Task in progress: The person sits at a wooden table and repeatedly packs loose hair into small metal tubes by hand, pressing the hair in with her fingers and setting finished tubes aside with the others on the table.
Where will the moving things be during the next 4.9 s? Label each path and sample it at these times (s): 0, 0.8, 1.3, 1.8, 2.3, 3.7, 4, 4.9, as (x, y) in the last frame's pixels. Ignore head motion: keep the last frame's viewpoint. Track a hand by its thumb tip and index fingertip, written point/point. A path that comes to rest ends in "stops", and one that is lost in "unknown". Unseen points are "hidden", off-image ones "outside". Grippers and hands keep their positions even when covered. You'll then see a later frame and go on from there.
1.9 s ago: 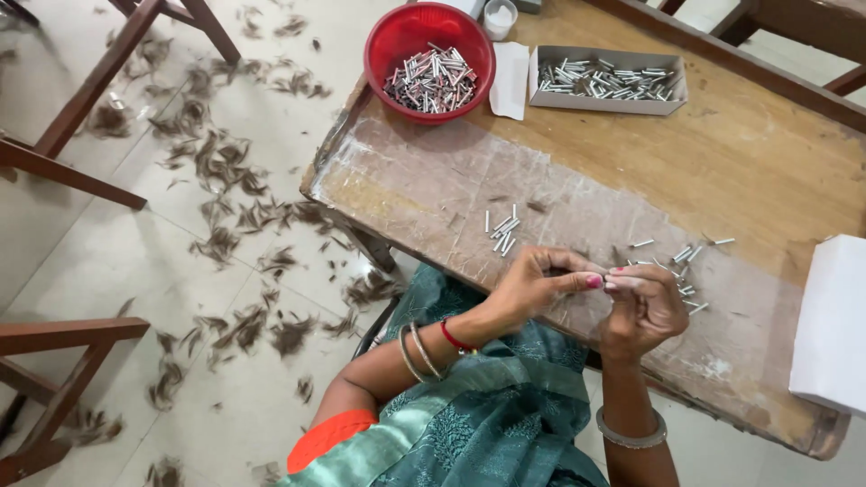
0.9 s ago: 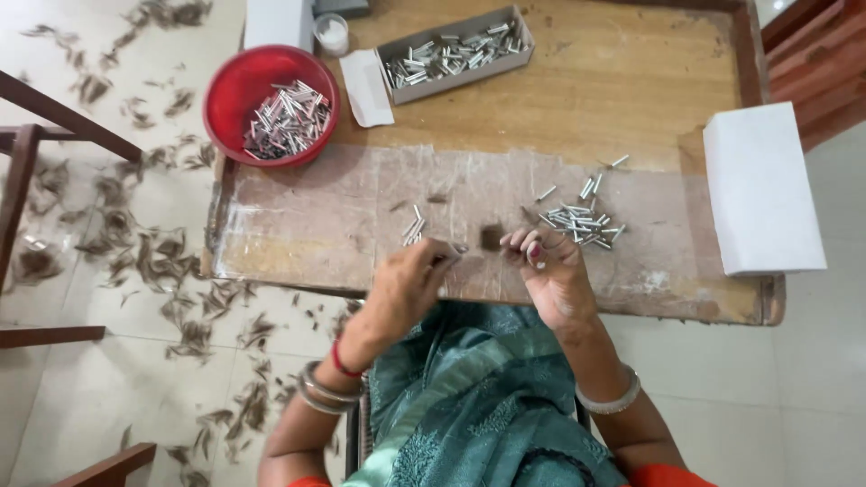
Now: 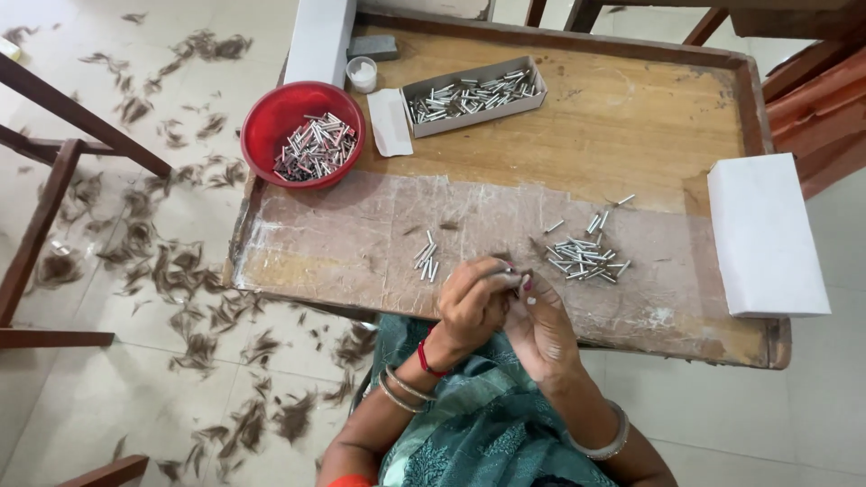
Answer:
small silver metal tube: (516, 273) (515, 292) (509, 293) (508, 293) (507, 296) (503, 276) (494, 275) (491, 283)
tuft of brown hair: (525, 277) (522, 287) (523, 287) (521, 289) (516, 294) (509, 276) (501, 274) (495, 282)
left hand: (506, 287)/(512, 279) (514, 287)/(518, 291) (507, 297)/(514, 289) (504, 295)/(510, 285) (500, 298)/(509, 290) (495, 275)/(496, 272) (493, 279)/(486, 275) (488, 284)/(479, 280)
right hand: (528, 288)/(516, 275) (518, 285)/(523, 284) (541, 290)/(539, 286) (535, 293)/(533, 289) (523, 300)/(525, 297) (513, 282)/(512, 274) (505, 285)/(501, 270) (519, 293)/(502, 280)

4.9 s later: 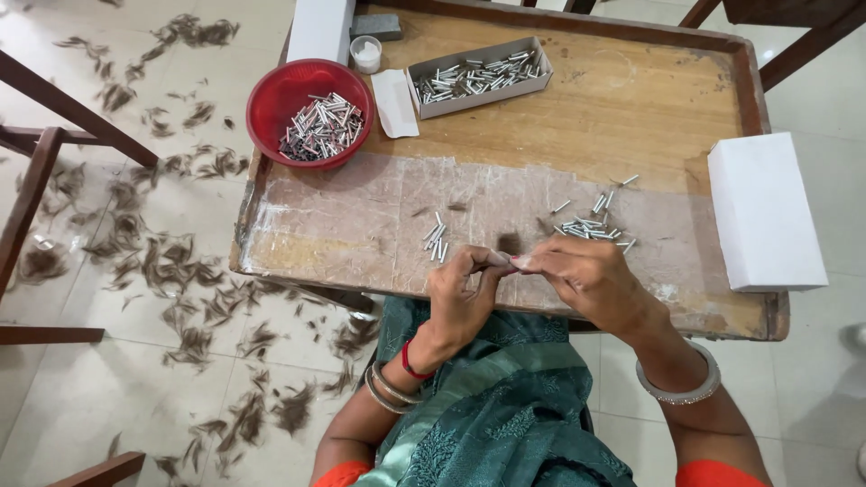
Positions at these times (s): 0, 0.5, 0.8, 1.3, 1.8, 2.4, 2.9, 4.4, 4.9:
small silver metal tube: (507, 262) (510, 266) (506, 259) (506, 266) (509, 275) (519, 288) (528, 288) hidden hidden
left hand: (504, 264)/(495, 260) (502, 266)/(494, 260) (494, 262)/(485, 253) (491, 264)/(483, 257) (488, 270)/(483, 263) (507, 286)/(510, 282) (511, 289)/(517, 287) (472, 240)/(477, 230) (497, 259)/(497, 243)
right hand: (538, 271)/(521, 258) (536, 279)/(526, 271) (561, 260)/(561, 239) (518, 271)/(524, 262) (532, 278)/(520, 265) (546, 289)/(538, 279) (546, 290)/(542, 280) (511, 260)/(516, 255) (506, 257)/(511, 247)

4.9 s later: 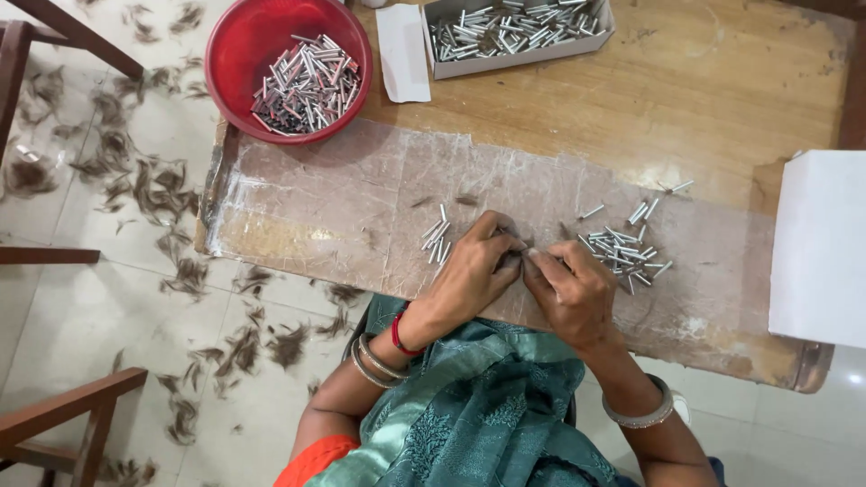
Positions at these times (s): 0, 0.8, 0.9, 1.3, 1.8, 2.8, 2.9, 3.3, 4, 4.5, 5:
small silver metal tube: hidden hidden hidden hidden hidden hidden hidden (569, 284) (562, 292) (548, 288) (550, 305)
tuft of brown hair: (524, 249) (543, 292) (542, 290) (530, 274) (535, 262) (579, 270) (577, 267) (577, 265) (569, 280) (557, 286) (565, 297)
left hand: (515, 264)/(518, 244) (528, 310)/(542, 290) (527, 305)/(539, 290) (514, 273)/(520, 269) (513, 260)/(516, 261) (437, 223)/(441, 218) (440, 216)/(440, 215) (539, 308)/(567, 292) (550, 301)/(559, 295) (548, 287)/(555, 291) (543, 307)/(549, 294)
right hand: (527, 262)/(534, 253) (548, 306)/(543, 300) (546, 305)/(542, 297) (535, 285)/(529, 264) (552, 277)/(564, 256) (584, 262)/(586, 261) (584, 263)/(583, 261) (582, 275)/(570, 271) (567, 299)/(560, 278) (551, 296)/(561, 289) (584, 296)/(586, 293)

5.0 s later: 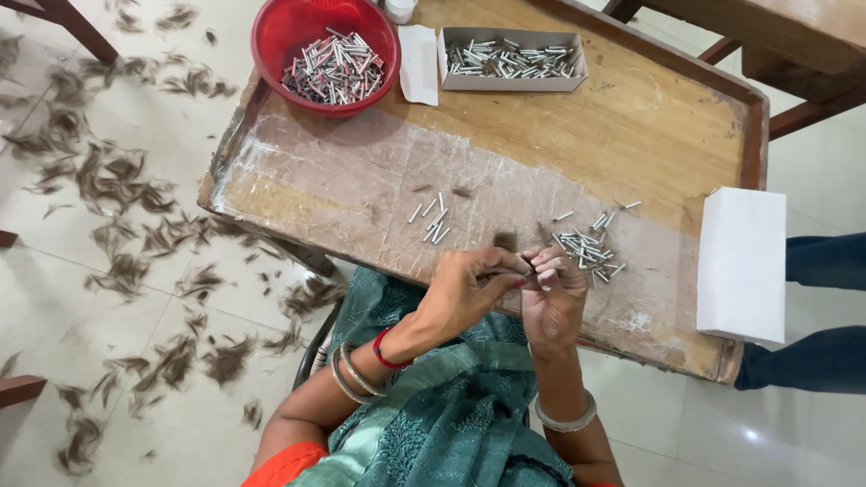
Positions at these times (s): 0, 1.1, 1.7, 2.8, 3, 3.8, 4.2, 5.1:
small silver metal tube: (520, 273) (514, 278) (504, 262) (498, 251) (500, 256) (504, 247) (495, 243) (532, 256)
tuft of brown hair: (530, 271) (519, 275) (511, 261) (505, 250) (506, 256) (512, 245) (510, 241) (534, 261)
left hand: (514, 275)/(520, 264) (498, 273)/(506, 269) (494, 261)/(495, 260) (489, 255)/(477, 250) (491, 256)/(479, 253) (492, 247)/(480, 240) (487, 244)/(472, 239) (525, 262)/(526, 252)
right hand: (544, 273)/(545, 272) (525, 278)/(528, 276) (517, 262)/(513, 256) (531, 270)/(510, 248) (537, 270)/(513, 257) (527, 267)/(514, 264) (559, 223)/(544, 205) (549, 264)/(540, 254)

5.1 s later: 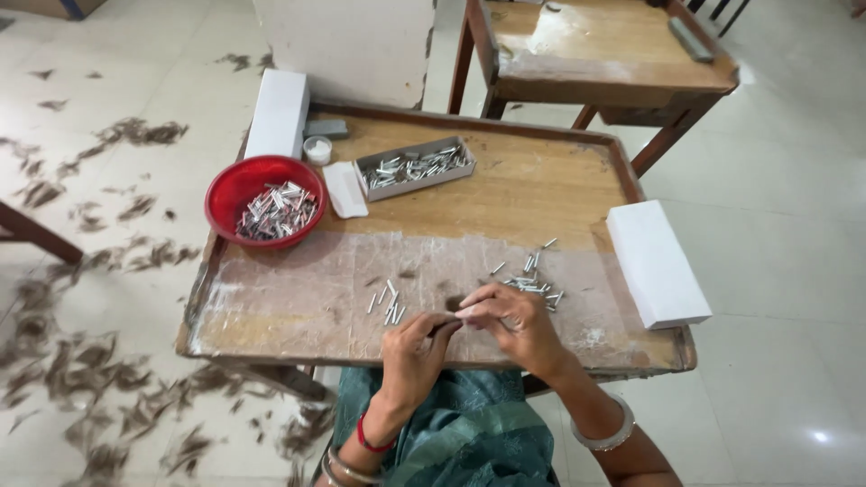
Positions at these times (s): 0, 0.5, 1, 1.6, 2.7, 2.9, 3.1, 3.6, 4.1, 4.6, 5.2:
small silver metal tube: (457, 317) (466, 329) (470, 331) (503, 328) hidden hidden hidden hidden hidden hidden hidden
tuft of brown hair: (461, 320) (474, 326) (478, 328) hidden hidden hidden hidden hidden hidden hidden hidden
tuft of brown hair: hidden hidden hidden hidden (443, 295) (442, 298) (443, 301) (464, 313) (462, 328) (445, 316) (440, 317)
left hand: (455, 324)/(452, 316) (458, 337)/(456, 326) (455, 339)/(458, 330) (461, 336)/(463, 325) (435, 305)/(435, 288) (437, 309)/(438, 290) (439, 311)/(438, 299) (454, 330)/(456, 299) (450, 332)/(453, 324) (430, 314)/(429, 310) (434, 317)/(441, 319)
right hand: (473, 319)/(460, 313) (483, 320)/(477, 315) (483, 325)/(480, 313) (517, 327)/(521, 307) (448, 304)/(454, 296) (448, 306)/(453, 298) (449, 307)/(453, 297) (473, 328)/(475, 329) (469, 337)/(470, 337) (454, 316)/(451, 310) (443, 321)/(442, 312)

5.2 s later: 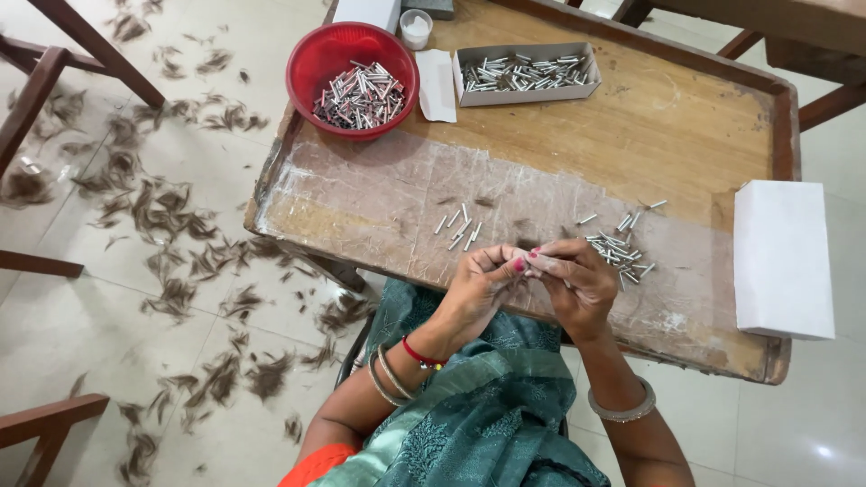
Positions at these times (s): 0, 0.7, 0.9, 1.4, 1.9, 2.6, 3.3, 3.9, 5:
small silver metal tube: (441, 223) (483, 226) (497, 227) (542, 269) (541, 263) (536, 272) (535, 276) (536, 278) (527, 263)
tuft of brown hair: (528, 260) (561, 257) (557, 254) (546, 266) (551, 269) (545, 270) (544, 274) (545, 277) (532, 263)
left hand: (520, 258)/(527, 262) (436, 227)/(438, 224) (481, 235)/(484, 226) (527, 301)/(539, 279) (530, 270)/(536, 260) (536, 270)/(543, 273) (527, 277)/(536, 267) (523, 282)/(536, 273) (513, 264)/(516, 261)
right hand: (530, 265)/(535, 257) (571, 246)/(567, 247) (567, 251)/(561, 256) (547, 277)/(541, 267) (552, 278)/(543, 264) (542, 271)/(548, 271) (559, 277)/(558, 274) (551, 282)/(554, 279) (534, 265)/(530, 258)

